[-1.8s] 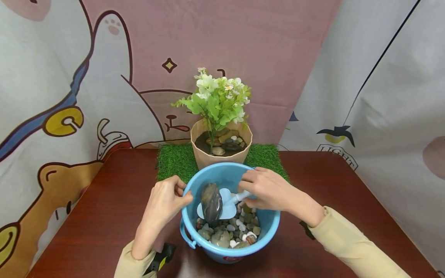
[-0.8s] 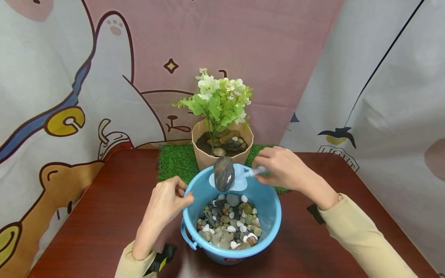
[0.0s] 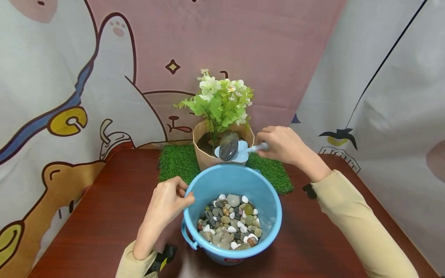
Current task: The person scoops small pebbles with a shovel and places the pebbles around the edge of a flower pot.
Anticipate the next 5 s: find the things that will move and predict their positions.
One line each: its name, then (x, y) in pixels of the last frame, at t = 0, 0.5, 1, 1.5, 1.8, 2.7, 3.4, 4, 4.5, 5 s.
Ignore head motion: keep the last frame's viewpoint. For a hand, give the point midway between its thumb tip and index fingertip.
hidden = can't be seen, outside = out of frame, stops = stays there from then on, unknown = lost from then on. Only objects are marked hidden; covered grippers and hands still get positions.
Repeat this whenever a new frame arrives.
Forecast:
light blue plastic shovel: (241, 151) (241, 144) (236, 144) (236, 146) (234, 145) (233, 141) (234, 172) (236, 189) (244, 200) (247, 210)
large dark oval stone: (229, 146) (228, 142) (221, 145) (219, 147) (217, 152) stops
right hand: (264, 148) (263, 141) (257, 141) (255, 144) (255, 139) (258, 139) (263, 168) (263, 182) (268, 197) (268, 200)

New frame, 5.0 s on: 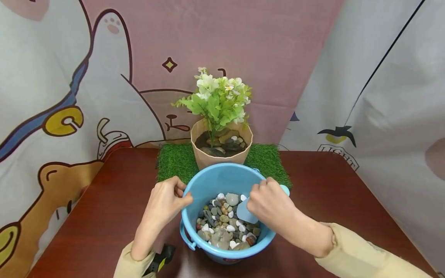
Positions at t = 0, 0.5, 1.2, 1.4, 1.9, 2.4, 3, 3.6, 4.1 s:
light blue plastic shovel: (245, 210) (243, 207) (241, 212) (241, 211) (242, 205) (238, 210) (239, 210) (230, 215) (229, 214)
right hand: (266, 200) (264, 200) (257, 209) (255, 207) (257, 195) (252, 196) (253, 196) (243, 207) (243, 207)

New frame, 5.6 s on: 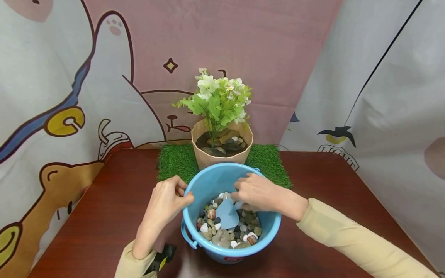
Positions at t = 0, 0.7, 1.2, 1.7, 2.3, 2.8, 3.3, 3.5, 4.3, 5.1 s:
light blue plastic shovel: (228, 212) (223, 215) (221, 209) (229, 191) (233, 177) (235, 170) (232, 162) (232, 159) (227, 150) (218, 147)
scoopful of white, tan and black pebbles: hidden (206, 224) (203, 217) (210, 194) (216, 179) (217, 170) (216, 161) (215, 157) (212, 147) (208, 145)
right hand: (244, 203) (240, 207) (243, 202) (252, 187) (258, 175) (259, 169) (256, 162) (255, 158) (248, 147) (237, 141)

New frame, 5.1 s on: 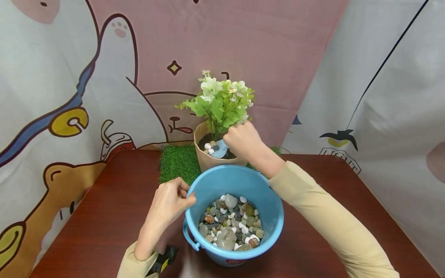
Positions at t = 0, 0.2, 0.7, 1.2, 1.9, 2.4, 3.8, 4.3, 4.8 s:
light blue plastic shovel: (221, 148) (218, 148) (222, 145) (228, 153) (238, 177) (239, 202) (231, 217) (228, 215) (224, 214)
right hand: (240, 143) (237, 141) (244, 141) (254, 153) (266, 175) (262, 196) (248, 208) (246, 206) (241, 207)

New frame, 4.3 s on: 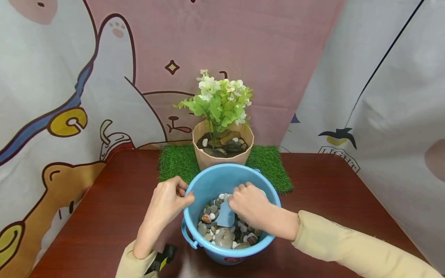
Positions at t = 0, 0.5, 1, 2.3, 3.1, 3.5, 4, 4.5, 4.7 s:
light blue plastic shovel: (226, 214) (222, 213) (222, 202) (229, 181) (229, 155) (227, 148) (220, 146) (215, 145) (215, 145)
scoopful of gray, white and reddish pebbles: hidden (210, 215) (206, 204) (211, 179) (214, 152) (212, 145) (209, 144) stops
right hand: (244, 204) (239, 206) (244, 199) (254, 181) (252, 155) (247, 148) (241, 144) (230, 138) (228, 133)

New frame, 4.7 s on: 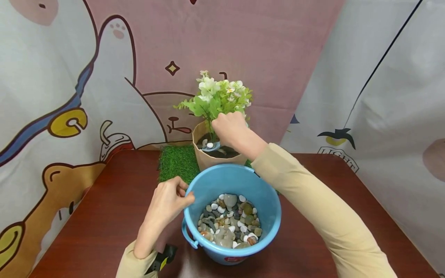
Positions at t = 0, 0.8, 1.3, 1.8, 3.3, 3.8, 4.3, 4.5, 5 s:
light blue plastic shovel: (215, 145) (211, 142) (228, 150) (236, 176) (233, 210) (229, 211) stops
right hand: (227, 134) (227, 135) (252, 147) (261, 170) (245, 197) (247, 203) stops

